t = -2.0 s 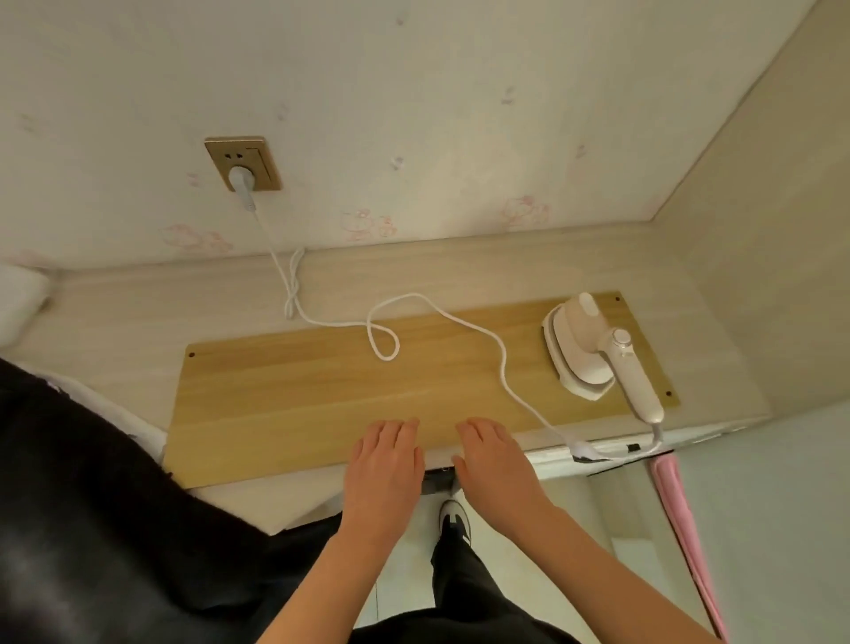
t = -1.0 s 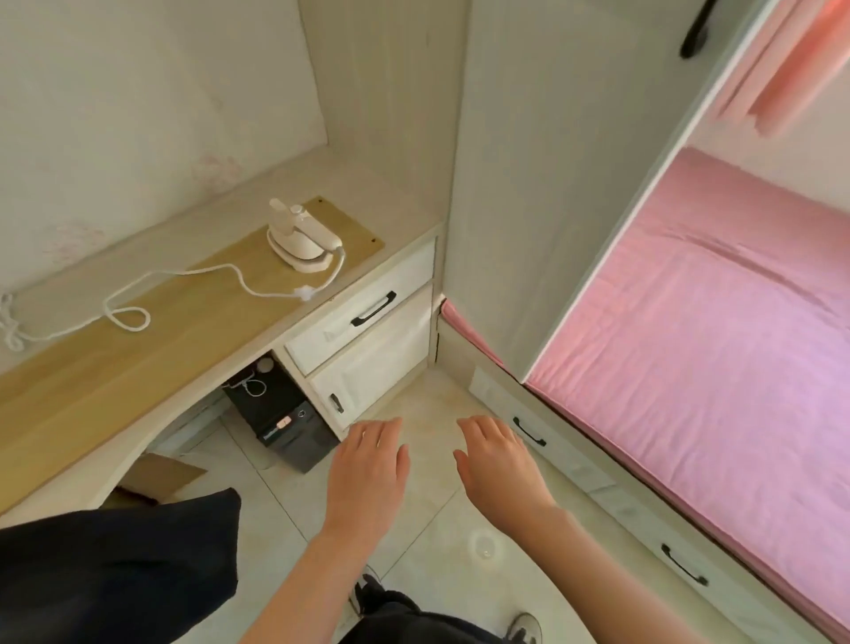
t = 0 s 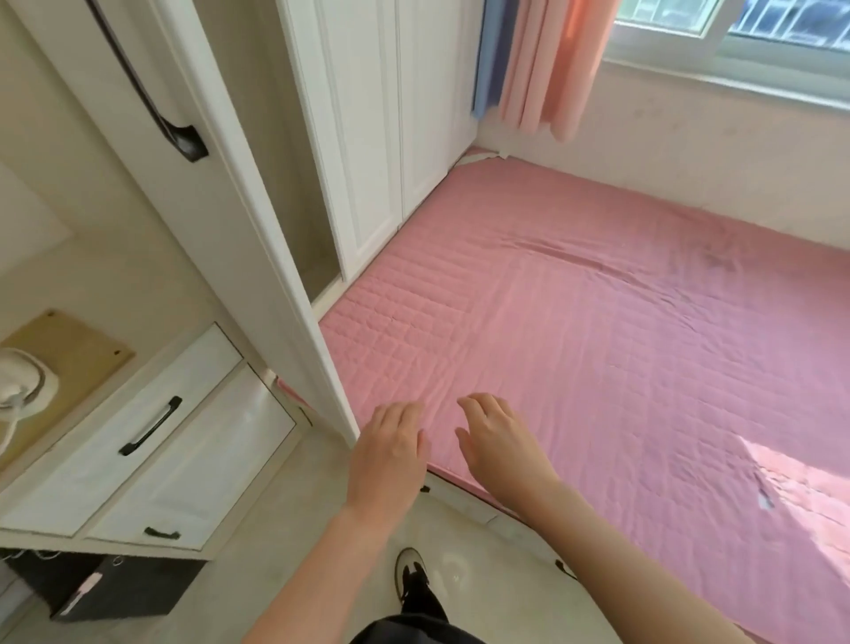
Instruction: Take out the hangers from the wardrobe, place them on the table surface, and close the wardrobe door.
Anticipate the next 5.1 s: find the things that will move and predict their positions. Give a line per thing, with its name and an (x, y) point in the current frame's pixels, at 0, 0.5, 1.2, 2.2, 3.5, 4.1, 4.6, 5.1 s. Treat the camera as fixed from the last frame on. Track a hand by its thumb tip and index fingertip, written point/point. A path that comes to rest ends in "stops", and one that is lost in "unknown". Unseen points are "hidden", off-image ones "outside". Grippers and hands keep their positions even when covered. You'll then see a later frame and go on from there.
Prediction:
bunch of pink and yellow hangers: hidden hidden outside outside outside outside (259, 38) (379, 190)
left hand: (420, 437)/(421, 413) (393, 321)/(395, 301) (299, 166)/(287, 142) outside outside outside (233, 111)/(226, 99) (361, 240)/(360, 233)
right hand: (460, 431)/(462, 406) (432, 307)/(434, 292) (357, 150)/(351, 146) outside outside outside (285, 64)/(290, 81) (414, 205)/(403, 217)

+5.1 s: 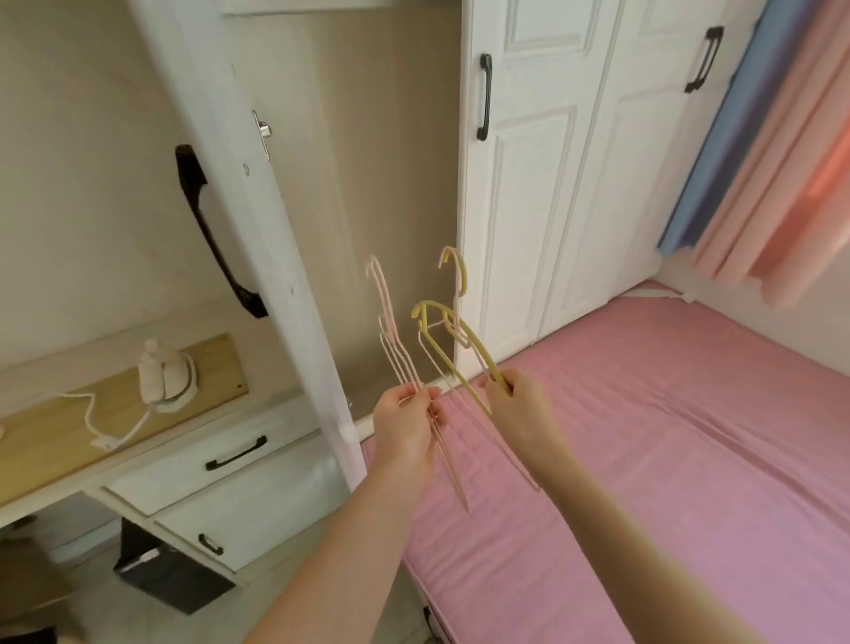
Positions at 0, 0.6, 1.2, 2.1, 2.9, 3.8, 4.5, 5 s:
bunch of pink and yellow hangers: (445, 365) outside outside outside (76, 602) (216, 379) (212, 323) (243, 305)
left hand: (425, 396)/(429, 387) outside outside outside (62, 580)/(72, 556) (205, 355)/(209, 351) (182, 270)/(189, 275) (198, 299)/(201, 296)
right hand: (493, 380)/(478, 387) outside outside outside (81, 606)/(83, 619) (205, 386)/(205, 391) (217, 337)/(213, 338) (256, 331)/(249, 334)

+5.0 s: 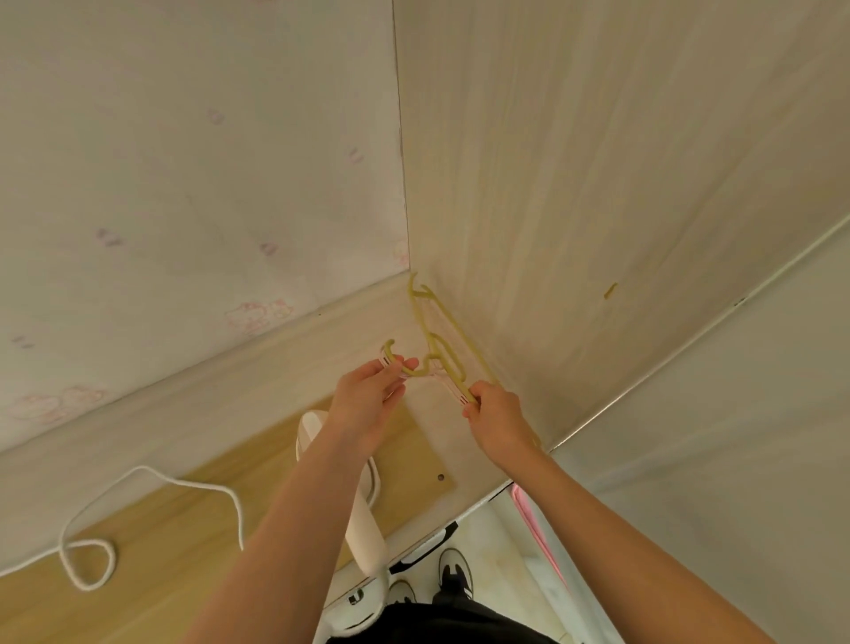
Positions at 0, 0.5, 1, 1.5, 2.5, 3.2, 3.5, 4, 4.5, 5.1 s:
bunch of pink and yellow hangers: (449, 359) (450, 372) (450, 384) (458, 404) stops
white wardrobe door with black handle: (737, 438) (737, 438) (737, 438) (737, 438) (737, 438) (737, 438) (737, 438) (737, 438) (810, 343) (839, 303)
left hand: (403, 367)/(410, 365) (397, 403)/(403, 395) (389, 426)/(384, 385) (408, 444)/(403, 396) (450, 484)/(463, 429) outside outside outside unknown
right hand: (474, 403)/(468, 410) (481, 419)/(472, 424) (470, 423)/(463, 420) (468, 429)/(460, 424) (501, 505)/(505, 467) outside outside outside unknown

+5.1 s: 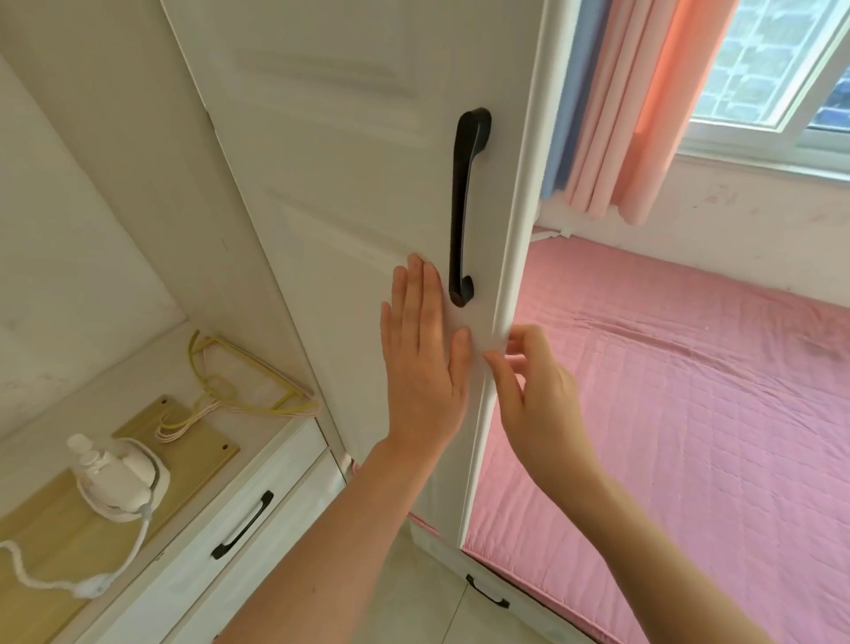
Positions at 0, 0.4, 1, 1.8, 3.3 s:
white wardrobe door with black handle: (385, 226) (392, 202) (368, 157) (326, 134) (270, 117)
left hand: (453, 320)/(421, 265) (462, 296)/(457, 249) (458, 253)/(471, 199) (382, 175)/(395, 122) (344, 147)/(341, 104)
right hand: (490, 351)/(488, 343) (524, 303)/(519, 295) (522, 223)/(516, 212) (446, 174)/(460, 150) (370, 142)/(386, 90)

